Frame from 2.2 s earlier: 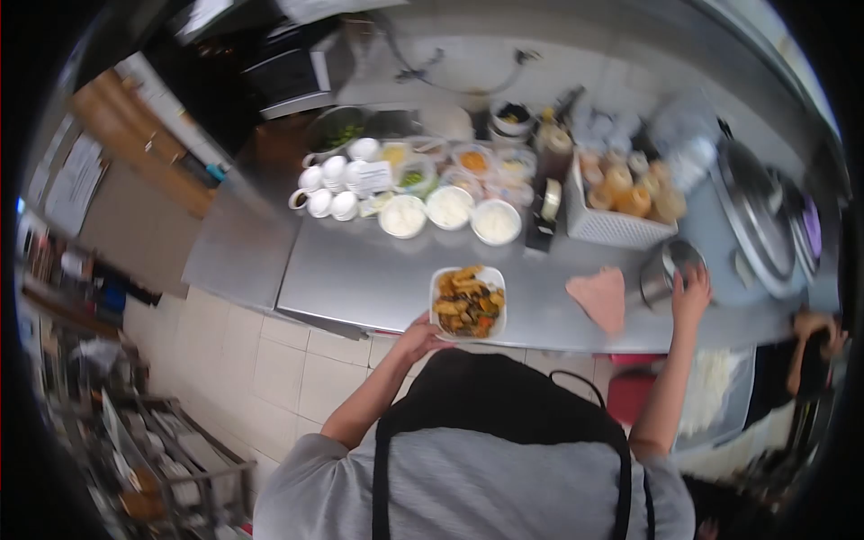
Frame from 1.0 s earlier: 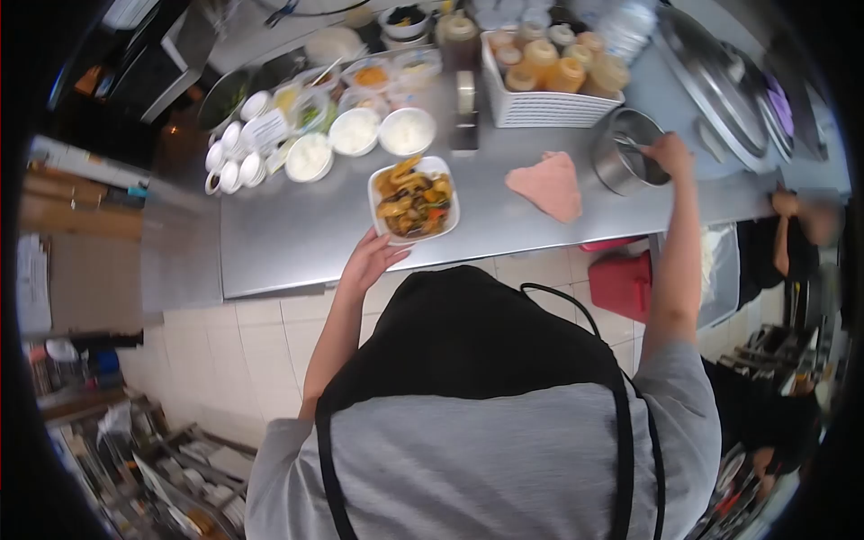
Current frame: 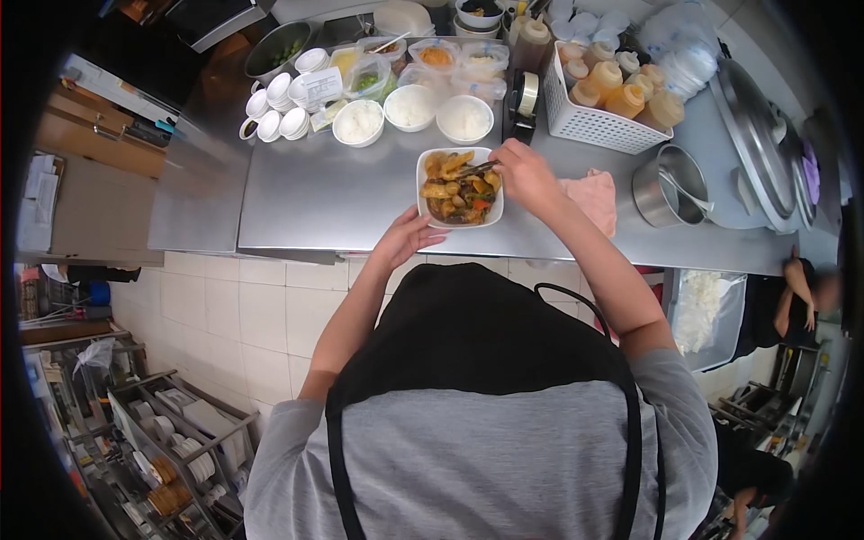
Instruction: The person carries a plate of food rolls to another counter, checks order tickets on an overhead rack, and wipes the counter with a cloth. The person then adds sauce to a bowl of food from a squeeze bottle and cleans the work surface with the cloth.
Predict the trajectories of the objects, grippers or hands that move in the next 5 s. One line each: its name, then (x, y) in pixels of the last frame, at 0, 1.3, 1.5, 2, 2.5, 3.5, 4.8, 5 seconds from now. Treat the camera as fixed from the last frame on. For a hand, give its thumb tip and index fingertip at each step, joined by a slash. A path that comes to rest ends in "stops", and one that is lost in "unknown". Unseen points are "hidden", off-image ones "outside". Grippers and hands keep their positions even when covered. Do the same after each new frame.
pink cloth: (593, 200) (593, 200) (593, 200) (593, 200) (593, 200) (593, 200) (515, 177) (522, 181)
small metal tongs: (474, 169) (464, 135) (469, 154) (453, 148) (460, 153) (672, 176) hidden hidden
right hand: (501, 167)/(496, 156) (481, 136)/(478, 125) (486, 146)/(487, 140) (464, 147)/(462, 139) (474, 153)/(471, 142) (624, 181)/(626, 177) (475, 153)/(479, 150) (501, 170)/(503, 165)

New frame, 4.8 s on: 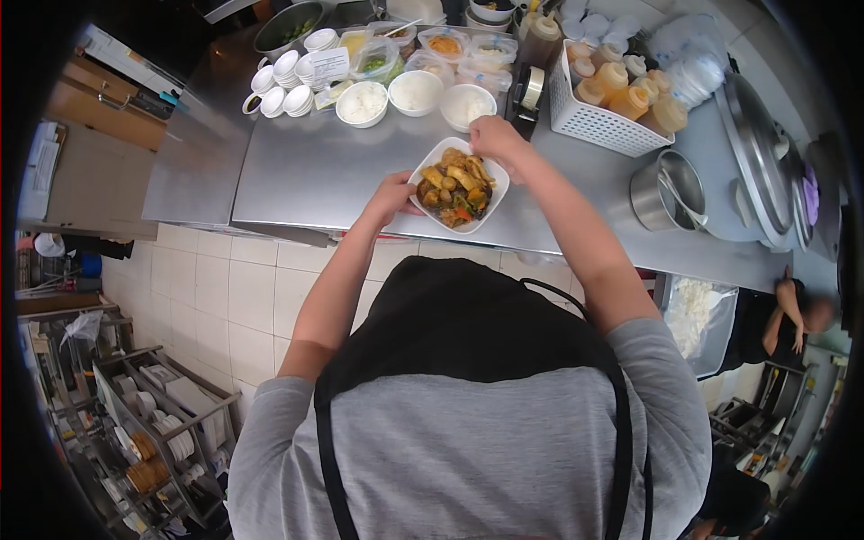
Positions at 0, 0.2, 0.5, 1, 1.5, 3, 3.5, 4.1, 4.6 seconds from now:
pink cloth: (514, 167) (520, 171) (543, 161) (532, 167) (502, 167) (503, 173) (505, 172) (517, 186) (555, 198)
left hand: (416, 185)/(427, 176) (417, 186)/(427, 177) (422, 199)/(423, 203) (408, 172)/(416, 161) (412, 147)/(415, 144) (420, 212)/(422, 203) (409, 174)/(415, 172) (409, 182)/(414, 175) (414, 188)/(421, 179)
right hand: (476, 141)/(480, 138) (500, 160)/(503, 155) (564, 155)/(568, 149) (531, 146)/(532, 142) (489, 137)/(488, 137) (497, 158)/(497, 153) (487, 147)/(490, 141) (525, 181)/(523, 172) (584, 163)/(583, 158)

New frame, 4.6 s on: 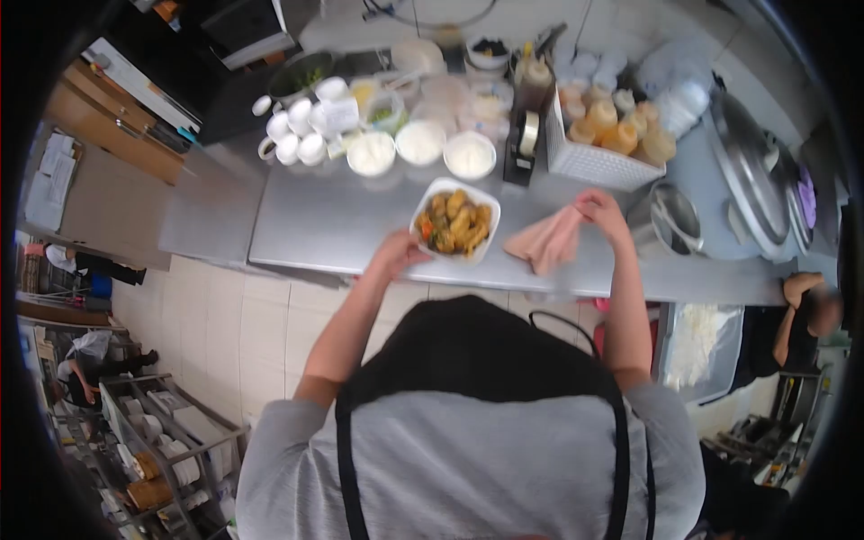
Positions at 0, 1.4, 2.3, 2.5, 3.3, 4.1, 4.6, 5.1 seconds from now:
white square bowl of stir-fry: (455, 221) (450, 238) (405, 200) stops
pink cloth: (548, 239) (537, 210) (542, 217) (542, 217) (542, 217) (542, 217) (542, 217) (488, 243)
squeeze bottle of dark sauce: (533, 88) (533, 88) (537, 73) (511, 103) (497, 177) (544, 85) (538, 91) (538, 91)
left hand: (421, 234)/(427, 226) (411, 256)/(419, 247) (347, 330)/(342, 329) (365, 371)/(359, 376) (373, 348)/(367, 353) (381, 342)/(376, 343) (388, 371)/(387, 374) (364, 370)/(367, 371)
right hand: (578, 203)/(577, 198) (542, 184)/(537, 178) (517, 63)/(555, 47) (490, 89)/(510, 50) (469, 189)/(451, 168) (533, 64)/(566, 40) (488, 140)/(486, 121) (485, 253)/(481, 239)

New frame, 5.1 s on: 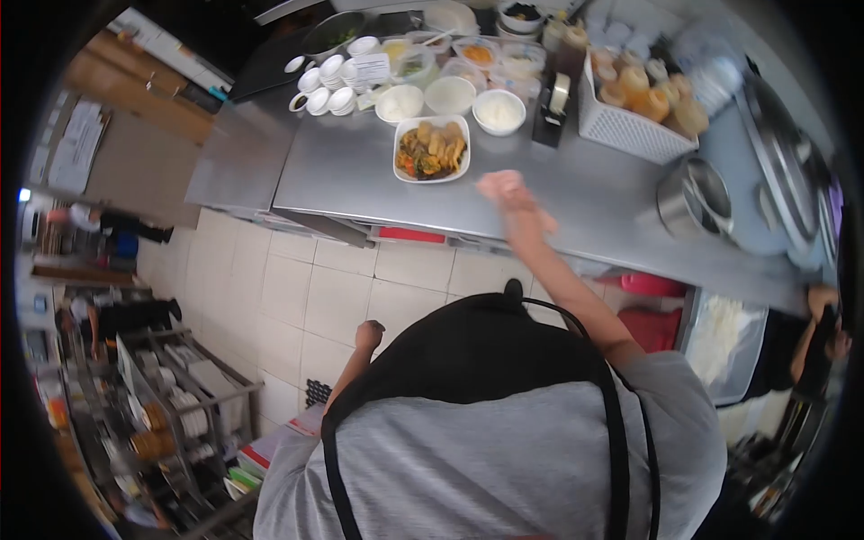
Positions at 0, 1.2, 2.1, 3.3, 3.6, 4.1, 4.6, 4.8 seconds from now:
pink cloth: (513, 197) (591, 198) (591, 198) (591, 198) (591, 198) (514, 204) (338, 268) (321, 280)
brown serving spoon: hidden hidden hidden (481, 131) (462, 128) stops
left hand: (378, 324)/(381, 326) (333, 327)/(327, 327) (323, 341)/(320, 336) (356, 328)/(354, 329) (355, 352)/(352, 356) (361, 298)/(358, 301) (318, 266)/(332, 260) (308, 279)/(314, 272)
right hand: (509, 208)/(506, 194) (510, 293)/(509, 288) (523, 242)/(546, 237) (491, 122)/(492, 116) (474, 112)/(484, 108) (498, 206)/(502, 203) (349, 262)/(341, 256) (327, 270)/(317, 263)

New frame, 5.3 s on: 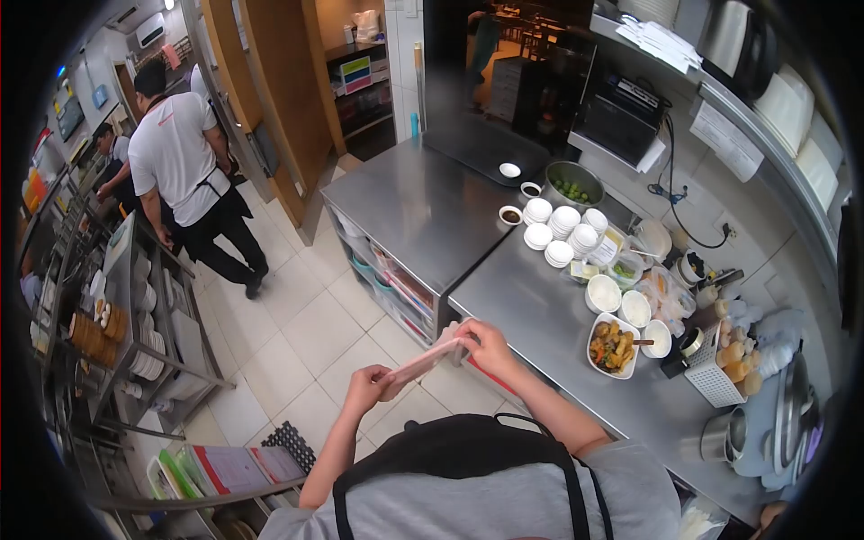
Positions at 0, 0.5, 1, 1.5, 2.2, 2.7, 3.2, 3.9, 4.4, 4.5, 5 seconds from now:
pink cloth: (427, 358) (380, 336) (422, 264) (454, 254) (448, 224) (438, 230) (433, 252) (427, 239) (428, 243) (422, 238) (457, 194)
left hand: (393, 374)/(392, 370) (341, 312)/(346, 310) (419, 249)/(424, 245) (439, 227)/(443, 226) (404, 198)/(402, 186) (402, 225)/(401, 215) (426, 229)/(427, 235) (423, 236)/(427, 216) (362, 246)/(371, 239) (350, 255)/(357, 253) (308, 315)/(305, 320)
right hand: (461, 337)/(461, 331) (423, 293)/(420, 290) (437, 267)/(444, 248) (491, 241)/(490, 238) (500, 213)/(510, 194) (482, 231)/(479, 221) (441, 238)/(439, 237) (435, 221)/(422, 223) (424, 226)/(430, 234) (411, 236)/(422, 230) (438, 190)/(450, 179)

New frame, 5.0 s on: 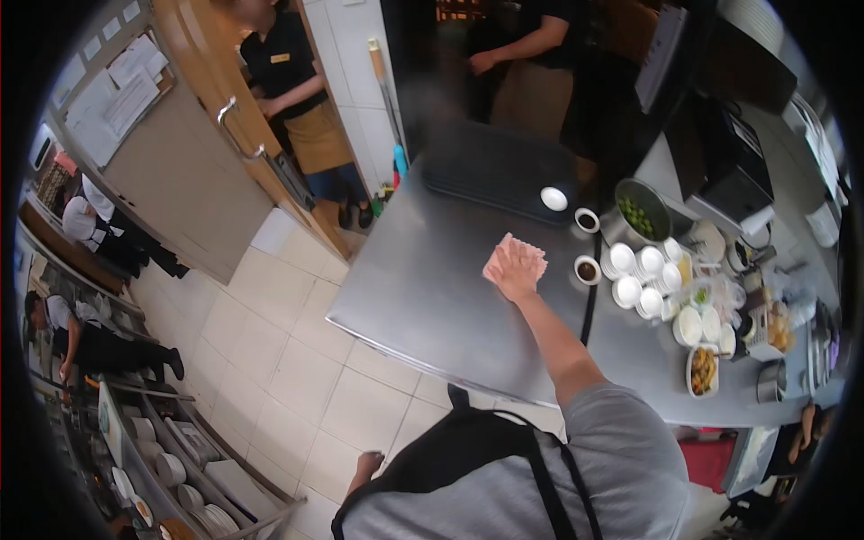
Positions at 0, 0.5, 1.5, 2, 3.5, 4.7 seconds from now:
white square bowl of stir-fry: (702, 371) (702, 371) (702, 371) (702, 371) (702, 371) (713, 393)
pink cloth: (514, 261) (382, 306) (517, 307) (584, 414) (736, 384) hidden
brown serving spoon: (721, 356) (721, 356) (721, 356) (721, 356) (721, 356) (739, 384)
left hand: (385, 452)/(381, 455) (379, 431)/(376, 430) (388, 423)/(383, 420) (418, 435)/(415, 428) (671, 411)/(666, 395) (700, 404)/(703, 394)
right hand: (493, 266)/(501, 244) (367, 330)/(360, 307) (500, 317)/(507, 292) (577, 414)/(584, 395) (736, 375)/(744, 372) (722, 386)/(712, 374)

